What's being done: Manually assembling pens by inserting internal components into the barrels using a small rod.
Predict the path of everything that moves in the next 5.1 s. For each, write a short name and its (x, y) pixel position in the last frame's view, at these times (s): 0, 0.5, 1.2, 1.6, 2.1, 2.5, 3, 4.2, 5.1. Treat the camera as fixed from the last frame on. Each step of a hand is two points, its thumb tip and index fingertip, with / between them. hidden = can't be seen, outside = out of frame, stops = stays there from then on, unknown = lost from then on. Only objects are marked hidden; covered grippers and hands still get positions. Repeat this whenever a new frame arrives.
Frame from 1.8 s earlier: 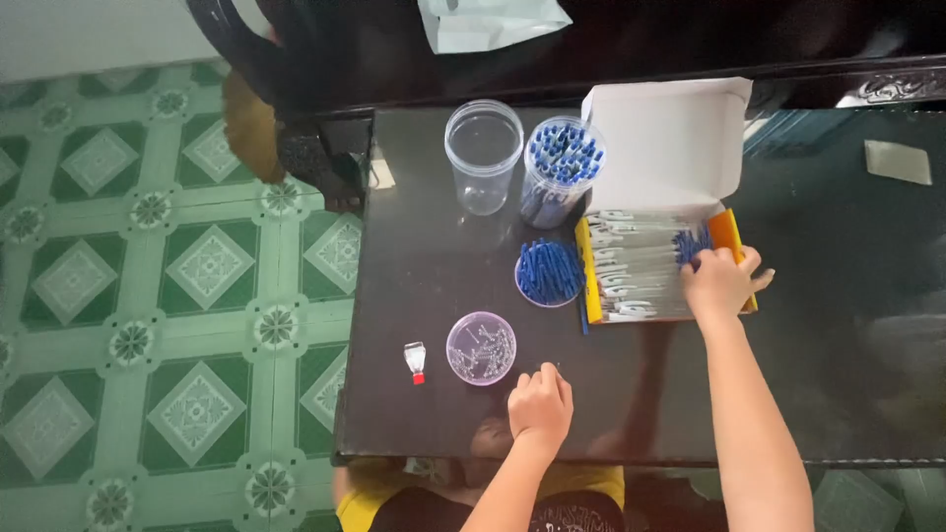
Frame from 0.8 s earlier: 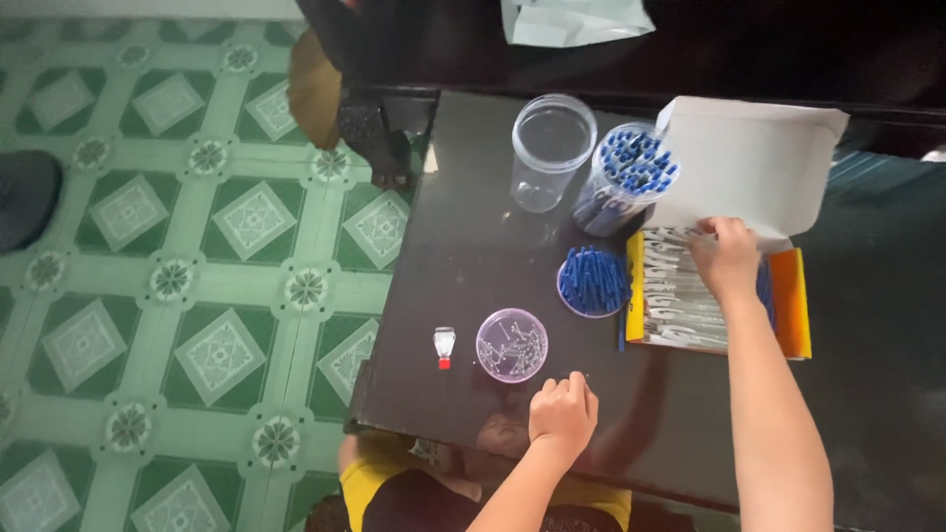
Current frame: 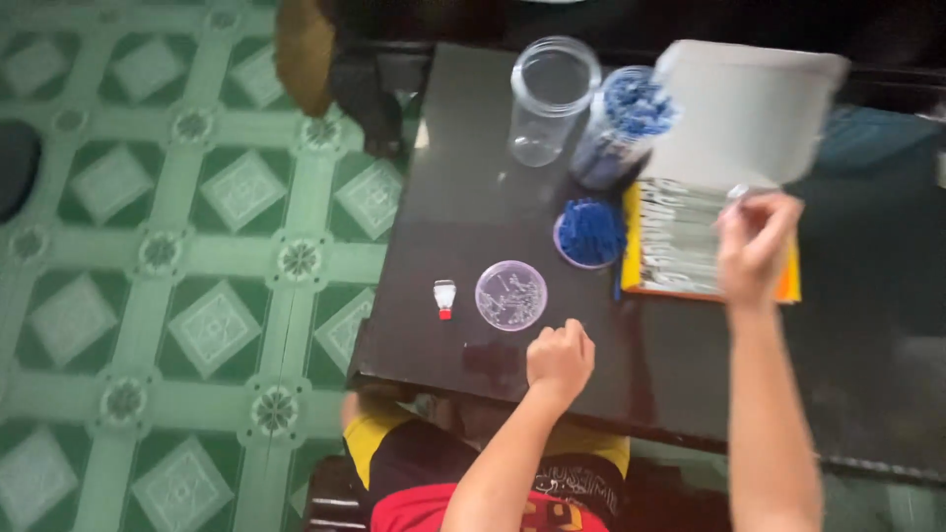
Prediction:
clear pen barrel with white clip: (735, 204) (597, 399) (606, 433) (588, 443) (556, 381) (564, 391) (566, 398) (579, 412) (569, 416)
left hand: (582, 333)/(572, 340) (510, 270)/(504, 263) (518, 280)/(515, 272) (515, 273)/(502, 258) (535, 300)/(540, 300) (552, 358)/(560, 355) (560, 374)/(565, 379) (603, 376)/(610, 352) (614, 381)/(612, 373)
right hand: (738, 211)/(750, 208) (596, 403)/(593, 382) (603, 442)/(601, 419) (579, 447)/(579, 414) (550, 382)/(552, 358) (562, 383)/(557, 367) (563, 398)/(559, 378) (754, 270)/(760, 250) (686, 388)/(672, 374)

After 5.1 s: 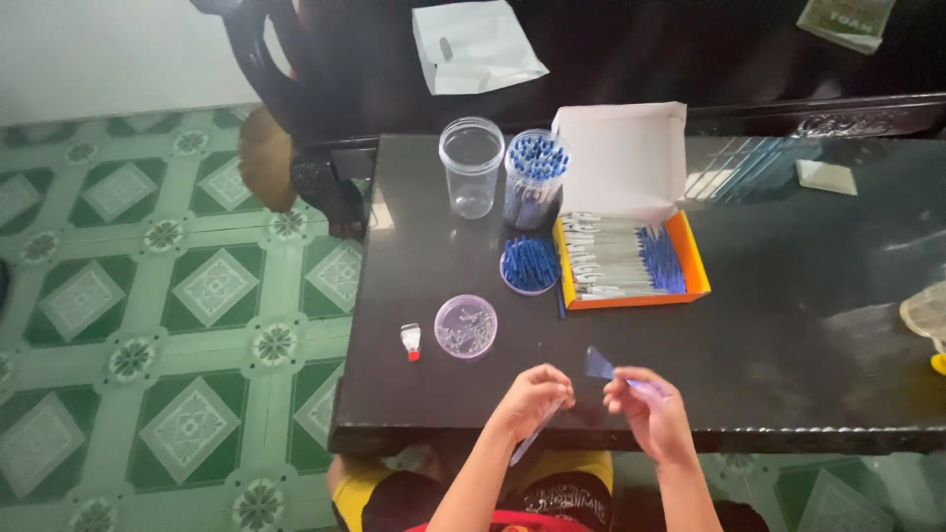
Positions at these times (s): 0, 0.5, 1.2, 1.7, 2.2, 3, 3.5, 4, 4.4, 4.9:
clear pen barrel with white clip: (535, 433) (523, 454) (516, 465) (516, 470) (513, 474) (494, 467) (505, 415) (498, 414) (497, 413) (482, 412)
blue ink refill: (624, 380) (614, 389) (591, 397) (589, 409) (553, 401) (506, 389) (529, 373) (523, 378) (521, 379) (507, 368)
blue pen plunger tube: (562, 301) (562, 301) (562, 301) (562, 301) (562, 301) (569, 313) (557, 331) (557, 332) (556, 333) (561, 350)
left hand: (569, 391)/(565, 385) (559, 418)/(553, 415) (547, 426)/(543, 423) (552, 433)/(546, 430) (546, 429)/(547, 423) (508, 413)/(507, 423) (522, 395)/(526, 402) (511, 401)/(517, 408) (509, 401)/(515, 411) (492, 397)/(500, 403)
right hand: (629, 384)/(614, 373) (623, 379)/(606, 384) (593, 384)/(582, 396) (588, 394)/(577, 404) (546, 397)/(534, 395) (570, 321)/(575, 320) (554, 331)/(553, 327) (555, 333)/(552, 324) (553, 336)/(550, 328) (576, 348)/(550, 340)

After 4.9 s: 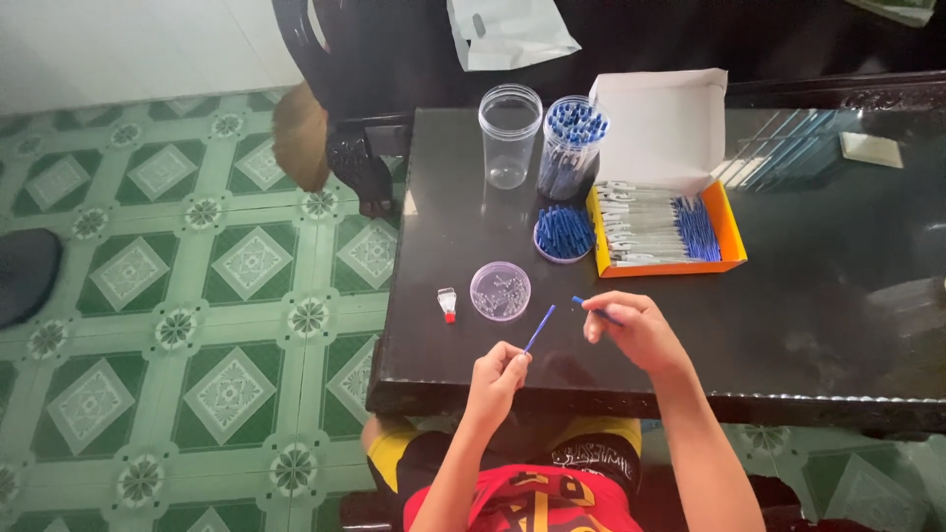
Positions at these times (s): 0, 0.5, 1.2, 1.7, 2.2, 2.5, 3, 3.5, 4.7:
clear pen barrel with white clip: (513, 372) (525, 375) (527, 377) (532, 381) (539, 380) (535, 363) (542, 364) (567, 371) (612, 322)
blue ink refill: (538, 331) (550, 344) (551, 346) (557, 353) (556, 359) hidden hidden hidden hidden
blue pen plunger tube: (594, 309) (586, 303) (589, 299) (594, 303) (581, 319) (550, 342) (550, 354) (579, 345) (639, 291)
left hand: (523, 358)/(531, 364) (534, 365)/(542, 370) (535, 369)/(537, 379) (543, 372)/(540, 386) (550, 372)/(549, 381) (539, 357)/(535, 356) (539, 359)/(543, 367) (570, 389)/(563, 363) (580, 347)/(598, 346)
right hand: (609, 309)/(583, 301) (582, 304)/(568, 301) (580, 296)/(579, 302) (588, 301)/(584, 307) (571, 316)/(566, 318) (545, 340)/(546, 324) (554, 352)/(550, 339) (581, 332)/(574, 310) (662, 289)/(655, 293)

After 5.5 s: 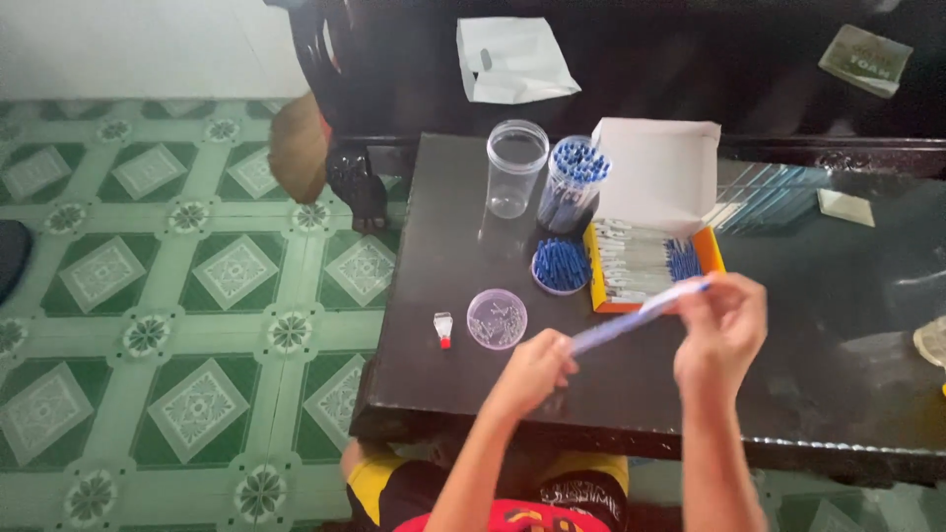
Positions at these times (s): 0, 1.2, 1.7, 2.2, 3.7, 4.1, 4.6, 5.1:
clear pen barrel with white clip: (628, 321) (627, 103) (587, 174) hidden hidden hidden hidden hidden
blue pen plunger tube: (704, 284) (661, 77) hidden hidden hidden hidden hidden hidden
clear pen barrel with white clip: hidden hidden hidden hidden (643, 289) (615, 367) (627, 295) (512, 330)
left hand: (562, 340)/(572, 350) (573, 368)/(567, 359) (573, 367)/(564, 353) (573, 363)/(565, 352) (575, 353)/(563, 349) (580, 363)/(571, 352) (575, 383)/(567, 356) (572, 384)/(564, 364)
right hand: (683, 286)/(712, 279) (653, 78)/(653, 80) (580, 163)/(589, 154) (619, 162)/(622, 163) (636, 281)/(642, 279) (612, 382)/(604, 384) (620, 297)/(612, 288) (506, 326)/(504, 326)

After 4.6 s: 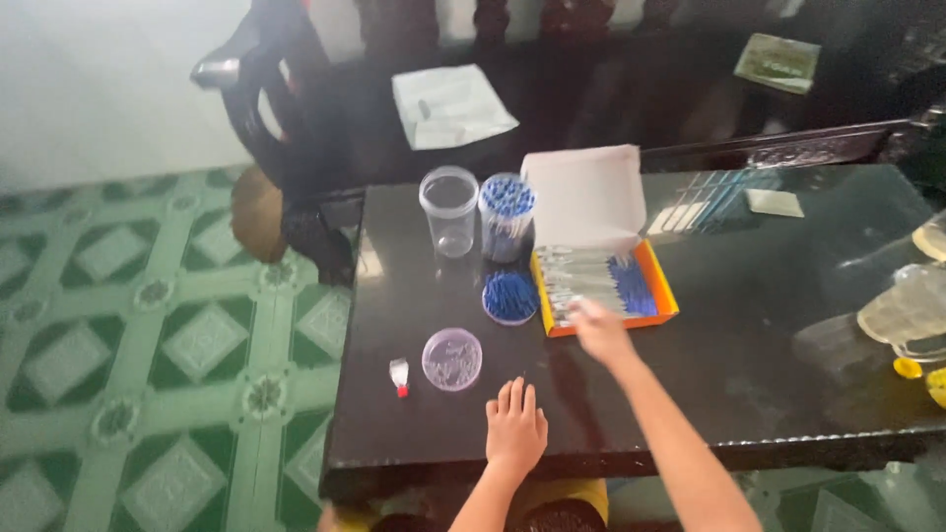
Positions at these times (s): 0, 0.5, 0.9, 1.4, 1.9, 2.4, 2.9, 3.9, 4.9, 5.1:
clear pen barrel with white clip: (582, 313) (477, 363) (473, 350) (463, 351) (458, 346) (515, 401) (522, 412) (537, 418) (517, 449) (515, 442)
left hand: (543, 409)/(531, 383) (538, 410)/(529, 391) (514, 421)/(514, 419) (532, 435)/(523, 399) (531, 436)/(519, 403) (500, 403)/(498, 392) (500, 400)/(504, 403) (518, 399)/(527, 400) (509, 398)/(514, 403) (530, 422)/(520, 431)
right hand: (575, 316)/(568, 308) (471, 361)/(468, 361) (458, 350)/(455, 342) (454, 355)/(452, 349) (454, 348)/(445, 343) (510, 402)/(501, 394) (514, 413)/(516, 387) (525, 412)/(517, 403) (625, 303)/(623, 301) (639, 292)/(643, 293)

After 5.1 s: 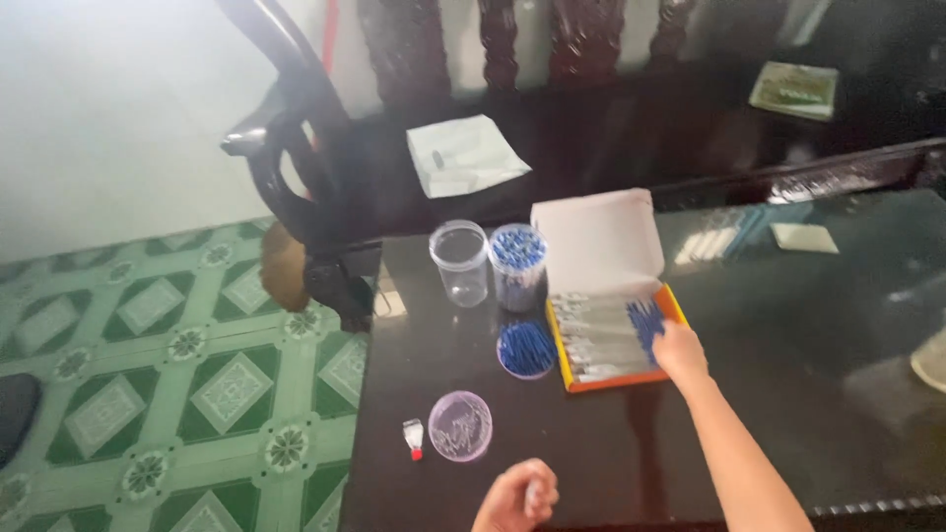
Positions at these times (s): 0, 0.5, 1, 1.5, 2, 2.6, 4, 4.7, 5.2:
clear pen barrel with white clip: (531, 498) (537, 493) (538, 495) (536, 514) (532, 516) (537, 518) (494, 510) (492, 512) (499, 483)
blue ink refill: hidden hidden (634, 402) (591, 454) (587, 468) (576, 472) (500, 421) (503, 420) (509, 425)
blue pen plunger tube: hidden hidden hidden hidden hidden hidden hidden (539, 357) (516, 394)
left hand: (546, 475)/(535, 485) (552, 472)/(548, 480) (550, 472)/(555, 478) (555, 493)/(549, 500) (551, 511)/(545, 511) (548, 510)/(549, 514) (500, 453)/(508, 460) stops
right hand: (657, 332)/(661, 333) (662, 344)/(659, 352) (628, 426)/(619, 399) (588, 445)/(578, 457) (588, 457)/(574, 469) (564, 471)/(555, 479) (510, 344)/(517, 346) (553, 339)/(546, 336) (519, 398)/(508, 400)

